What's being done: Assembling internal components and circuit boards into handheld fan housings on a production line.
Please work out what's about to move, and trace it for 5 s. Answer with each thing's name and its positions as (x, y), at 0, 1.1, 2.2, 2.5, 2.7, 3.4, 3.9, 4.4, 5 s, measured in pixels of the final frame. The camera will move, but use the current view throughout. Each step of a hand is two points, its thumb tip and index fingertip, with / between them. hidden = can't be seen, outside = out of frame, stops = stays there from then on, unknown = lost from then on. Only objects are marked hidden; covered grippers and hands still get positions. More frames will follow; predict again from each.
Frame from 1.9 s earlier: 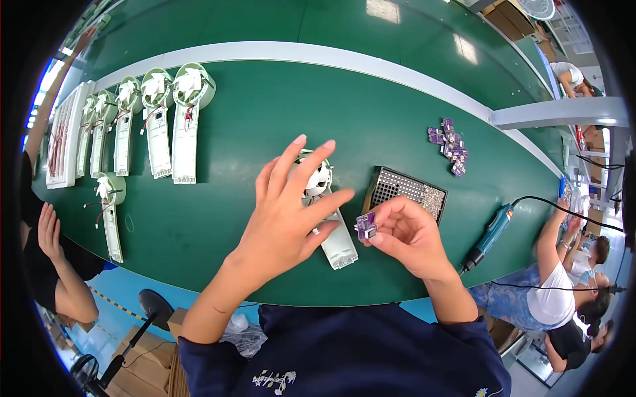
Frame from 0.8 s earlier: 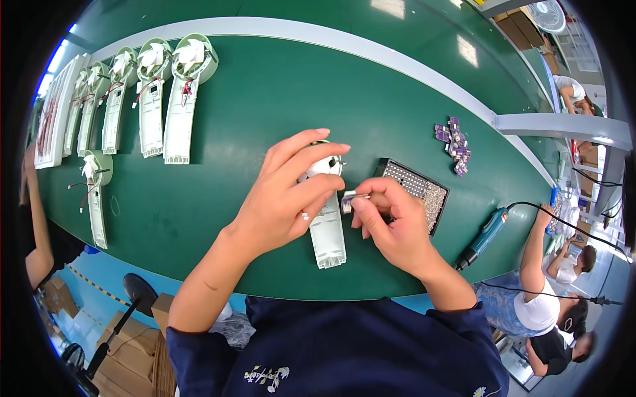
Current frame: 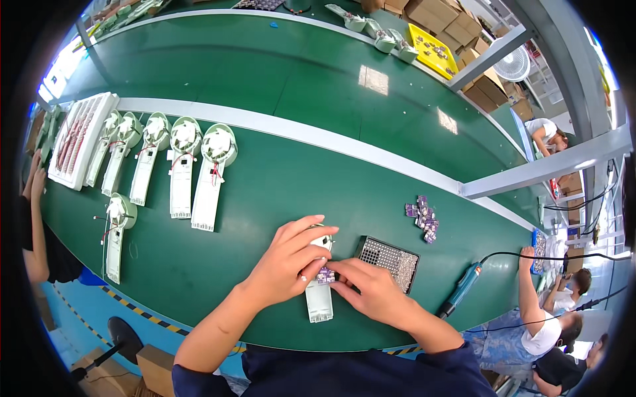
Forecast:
pale green fan housing: (318, 275) (318, 275) (318, 273) (317, 275) (317, 276) (311, 268) (307, 268) (310, 270) (309, 274)
small purple circuit board: (325, 275) (325, 272) (318, 272) (318, 270) (318, 275) (313, 270) (313, 270) (312, 273) (311, 278)
teal electric screwdriver: (461, 289) (461, 289) (461, 289) (461, 289) (461, 289) (461, 289) (461, 289) (461, 289) (498, 279)
left hand: (321, 260)/(325, 257) (321, 257)/(334, 247) (316, 252)/(334, 235) unknown
right hand: (334, 286)/(328, 269) (325, 282)/(327, 261) (322, 279)/(323, 262) (322, 279)/(323, 263) (322, 281)/(324, 269) (317, 281)/(322, 268) (315, 279)/(315, 264) (468, 276)/(488, 267) (524, 289)/(518, 253)

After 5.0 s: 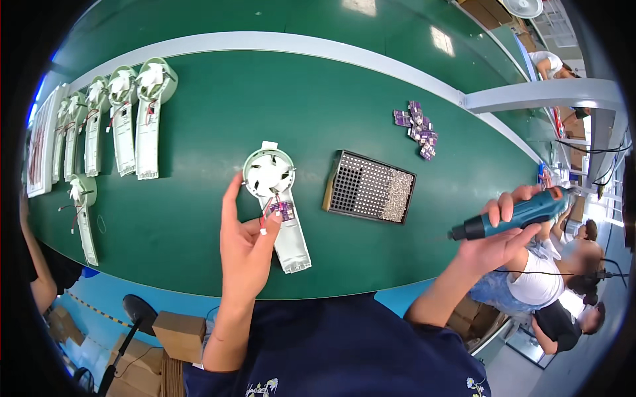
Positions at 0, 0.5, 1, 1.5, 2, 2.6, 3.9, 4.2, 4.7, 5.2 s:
pale green fan housing: (278, 206) (273, 211) (272, 211) (275, 211) (284, 204) (291, 200) (291, 195) (287, 202) (283, 209) (282, 217)
small purple circuit board: (281, 211) (278, 217) (278, 218) (280, 215) (287, 207) (293, 202) (291, 197) (287, 204) (284, 211) (283, 218)
teal electric screwdriver: (512, 214) (479, 177) (473, 167) (471, 173) (407, 290) (265, 362) outside (522, 254) (460, 199) (455, 200)
left hand: (275, 214)/(242, 178) (272, 218)/(237, 183) (272, 218)/(235, 184) (274, 217)/(239, 183) (279, 211)/(249, 175) (286, 209)/(254, 171) (287, 204)/(257, 166) (287, 207)/(251, 168) (289, 220)/(249, 177) (282, 224)/(250, 181)
right hand: (540, 233)/(534, 185) (508, 265)/(544, 156) (492, 252)/(510, 141) (464, 254)/(440, 147) (494, 336)/(569, 185) (378, 358)/(483, 224) (439, 341)/(464, 145) (546, 237)/(539, 170) (448, 196)/(471, 185) (465, 203)/(464, 193)

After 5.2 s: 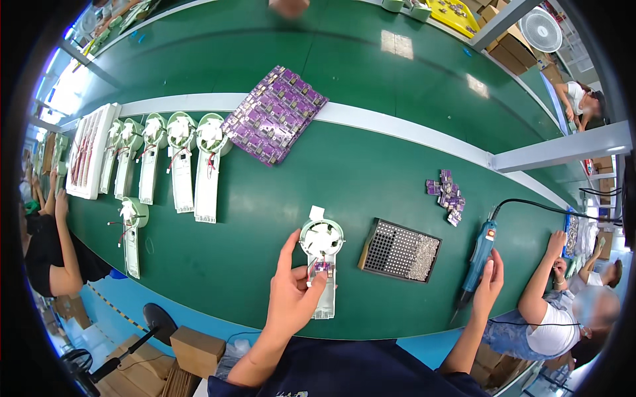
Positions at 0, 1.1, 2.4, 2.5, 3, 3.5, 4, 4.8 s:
small purple circuit board: (323, 269) (328, 262) (328, 264) (330, 263) (325, 267) (310, 269) (317, 267) (308, 274)
teal electric screwdriver: (479, 260) (481, 271) (470, 283) stops
left hand: (321, 275)/(297, 233) (326, 270)/(300, 229) (327, 272)/(299, 230) (329, 271)/(302, 229) (326, 275)/(302, 232) (308, 277)/(297, 237) (311, 276)/(303, 236) (314, 283)/(308, 267)
right hand: (489, 261)/(491, 251) (498, 262)/(503, 256) (497, 273)/(505, 266) (484, 273)/(492, 258) (337, 272)/(326, 265) (330, 271)/(317, 264) (343, 273)/(328, 269) (332, 271)/(324, 268)

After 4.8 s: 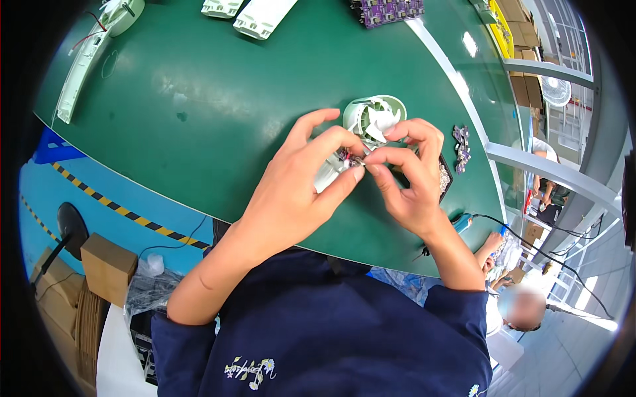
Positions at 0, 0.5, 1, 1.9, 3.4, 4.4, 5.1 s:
small purple circuit board: (350, 157) (355, 150) stops
left hand: (352, 172)/(355, 148) (355, 170)/(353, 164) (343, 162)/(347, 127) (349, 157)/(347, 134) (347, 152)/(349, 130) (350, 153)/(348, 133) (347, 155)/(346, 135)
right hand: (367, 165)/(370, 157) (369, 166)/(373, 157) (379, 164)/(378, 155) (381, 161)/(376, 154) (379, 157)/(377, 151) (386, 153)/(380, 143) (370, 136)/(357, 120)

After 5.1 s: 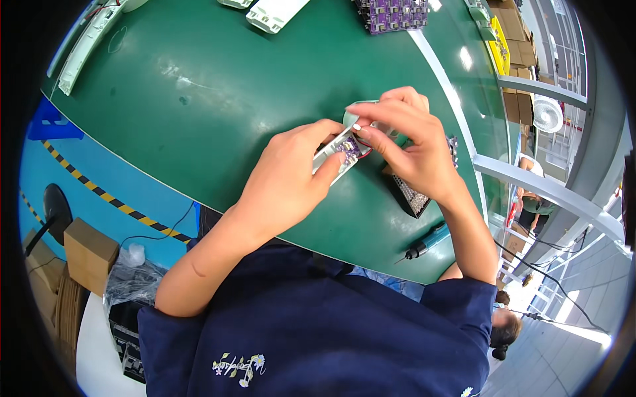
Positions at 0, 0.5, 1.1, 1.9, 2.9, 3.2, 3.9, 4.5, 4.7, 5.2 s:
pale green fan housing: (350, 147) (352, 146) (351, 145) (347, 143) (350, 140) (340, 142) (468, 3) hidden hidden hidden
left hand: (340, 153)/(340, 135) (341, 157)/(340, 140) (341, 149)/(339, 137) (341, 152)/(342, 134) (335, 146)/(337, 130) (327, 145)/(333, 127) (307, 142)/(309, 128) (316, 138)/(320, 127) (305, 100)/(304, 78) (208, 63)/(204, 40)
right hand: (363, 137)/(353, 120) (365, 139)/(364, 129) (361, 152)/(361, 146) (363, 148)/(361, 140) (379, 165)/(368, 99) (370, 147)/(356, 106) outside/(468, 7) outside (386, 46)/(400, 25) (270, 2)/(284, 4)

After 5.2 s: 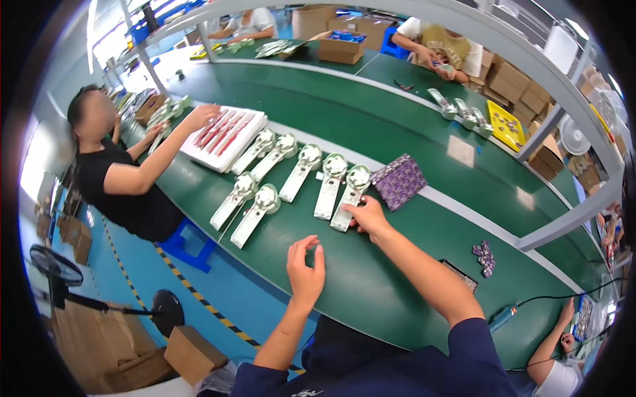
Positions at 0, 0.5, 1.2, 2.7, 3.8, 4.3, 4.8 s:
pale green fan housing: (234, 199) (238, 203) (238, 200) (404, 289) stops
small purple circuit board: hidden hidden hidden (416, 309) (401, 297) stops
left hand: (318, 246)/(313, 235) (242, 210)/(234, 197) (240, 202)/(244, 196) (392, 290)/(399, 286) (389, 290)/(396, 285) (391, 292)/(395, 283) (398, 300)/(397, 281)
right hand: (340, 204)/(349, 200) (301, 271)/(301, 255) (339, 302)/(333, 299) (419, 312)/(416, 298) (404, 308)/(408, 290) stops

